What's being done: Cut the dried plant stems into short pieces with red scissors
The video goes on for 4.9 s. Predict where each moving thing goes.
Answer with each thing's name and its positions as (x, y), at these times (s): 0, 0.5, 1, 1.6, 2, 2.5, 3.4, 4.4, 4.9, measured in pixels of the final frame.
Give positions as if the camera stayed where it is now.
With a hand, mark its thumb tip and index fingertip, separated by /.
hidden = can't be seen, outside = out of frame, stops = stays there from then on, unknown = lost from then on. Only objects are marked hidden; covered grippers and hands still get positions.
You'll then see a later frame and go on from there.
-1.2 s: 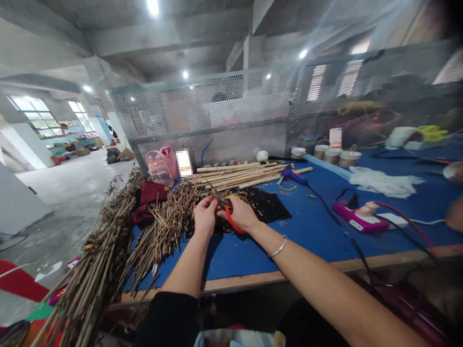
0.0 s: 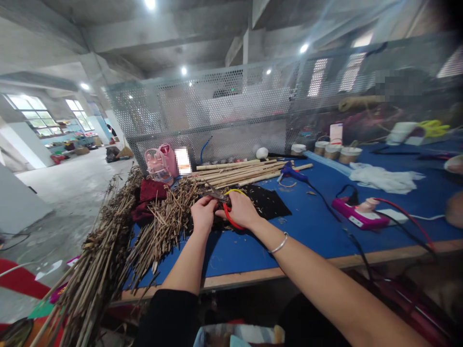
left hand: (217, 199)/(218, 196) (214, 198)/(212, 192) (213, 195)/(212, 193) (215, 196)/(216, 196) (213, 195)/(213, 193) (212, 194)/(210, 195) (213, 195)/(211, 195) (214, 197)/(208, 196) (212, 198)/(203, 203)

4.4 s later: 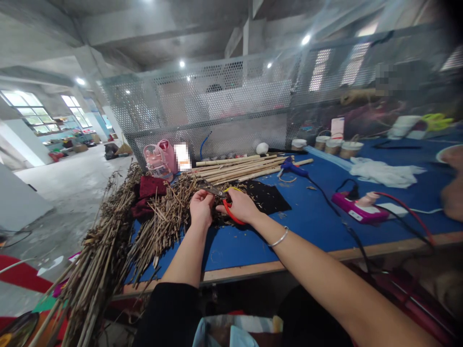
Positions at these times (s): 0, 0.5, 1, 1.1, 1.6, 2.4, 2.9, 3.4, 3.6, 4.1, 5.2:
red-handled scissors: (224, 199) (224, 201) (225, 202) (225, 202) (236, 189) (231, 195) (231, 197) (231, 197) (230, 198) (229, 199) (202, 177)
thin dried plant stems: hidden hidden hidden hidden hidden hidden hidden (174, 204) (174, 203) (156, 189) (189, 190)
left hand: (214, 193)/(208, 192) (212, 194)/(203, 199) (210, 194)/(203, 199) (210, 195)/(203, 199) (212, 202)/(214, 198) (175, 203)/(175, 196) (162, 199)/(164, 196) (179, 206)/(176, 208) (174, 204)/(175, 204) (156, 198)/(157, 196) (181, 195)/(180, 195)
right hand: (217, 207)/(227, 198) (217, 207)/(228, 202) (218, 207)/(230, 203) (218, 206)/(230, 203) (230, 192)/(236, 192) (224, 205)/(228, 200) (223, 206)/(229, 201) (224, 205)/(228, 201) (223, 208)/(228, 203) (223, 208)/(226, 203) (192, 175)/(195, 186)

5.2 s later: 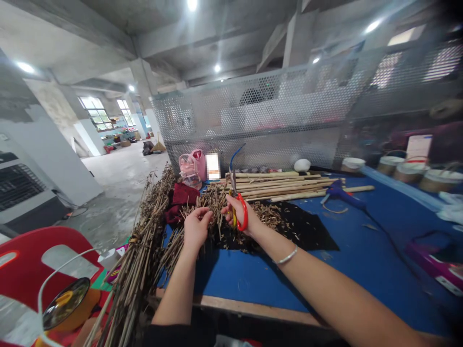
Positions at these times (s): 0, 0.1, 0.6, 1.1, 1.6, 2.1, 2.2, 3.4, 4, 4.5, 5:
red-handled scissors: (236, 198) (234, 197) (228, 193) (225, 192) (279, 197) (295, 185) (293, 186) (281, 210) (280, 217) (278, 224) (278, 232)
thin dried plant stems: (221, 209) (220, 212) (211, 211) (210, 214) (265, 213) (275, 203) (274, 205) (266, 222) (261, 226) (257, 227) (256, 232)
left hand: (213, 212)/(211, 210) (219, 214)/(217, 213) (208, 212)/(204, 212) (207, 221)/(202, 221) (234, 209)/(234, 206) (257, 209)/(258, 217) (257, 208)/(257, 215) unknown
right hand: (225, 195)/(227, 205) (220, 197)/(226, 202) (217, 191)/(217, 200) (212, 195)/(220, 197) (261, 204)/(269, 203) (272, 190)/(282, 190) (271, 192)/(280, 192) (261, 215)/(272, 217) (261, 219)/(271, 224) (259, 224)/(269, 228) (259, 234)/(268, 236)

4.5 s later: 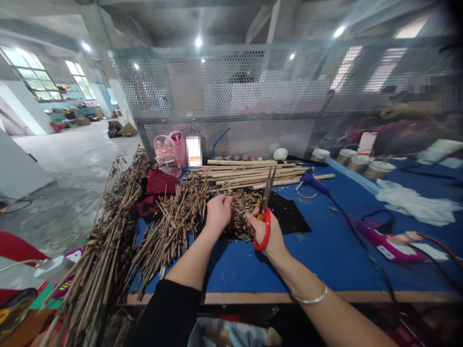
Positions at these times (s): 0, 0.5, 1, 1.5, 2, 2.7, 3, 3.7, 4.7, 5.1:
red-handled scissors: (264, 211) (264, 219) (266, 225) (273, 236) (279, 218) (260, 200) (258, 209) (254, 212) stops
thin dried plant stems: (242, 215) (242, 221) (243, 226) (246, 233) (253, 221) (247, 224) (257, 230) (257, 234) (253, 231) (254, 230)
left hand: (231, 197)/(231, 208) (230, 196)/(229, 202) (236, 200)/(227, 191) (219, 195)/(220, 197) (217, 202)/(212, 185) (240, 196)/(238, 200) (254, 212)/(249, 213) (254, 214)/(253, 219) (250, 209)/(248, 215) (252, 209)/(250, 212)
right hand: (246, 213)/(254, 215) (245, 223)/(253, 224) (248, 229)/(256, 229) (255, 240)/(263, 240) (258, 221)/(267, 224) (250, 207)/(258, 209) (248, 220)/(256, 214) (245, 217)/(256, 221) (245, 218)/(254, 221) (244, 223)/(251, 214)

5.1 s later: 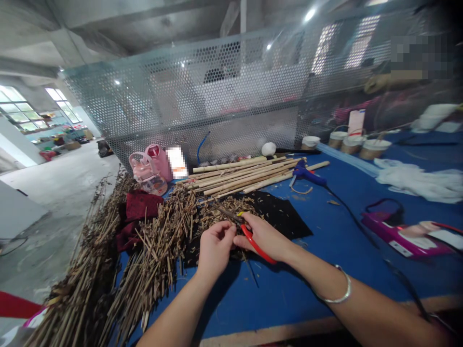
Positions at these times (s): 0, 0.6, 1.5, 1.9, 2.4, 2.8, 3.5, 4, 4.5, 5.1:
thin dried plant stems: (243, 252) (237, 250) (232, 245) (231, 246) (231, 246) (232, 246) (227, 242) (232, 241) (230, 238) (231, 236)
left hand: (237, 226)/(237, 228) (233, 223)/(234, 228) (227, 219)/(228, 223) (226, 220)/(228, 225) (230, 221)/(232, 227) (229, 222)/(230, 226) (226, 220)/(228, 224) (233, 225)/(235, 232) (232, 223)/(233, 228) (233, 224)/(235, 227)

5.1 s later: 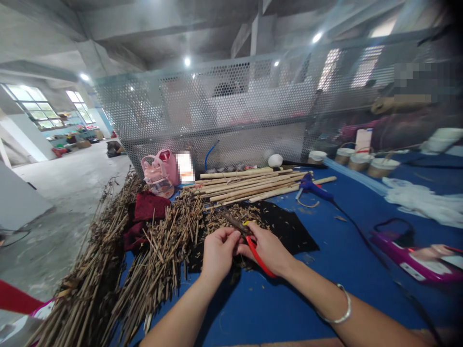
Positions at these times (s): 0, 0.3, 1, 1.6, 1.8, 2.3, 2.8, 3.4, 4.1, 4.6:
thin dried plant stems: (238, 244) (236, 242) (238, 241) (238, 240) (239, 239) (235, 236) (237, 237) (235, 236) (238, 237) (234, 232)

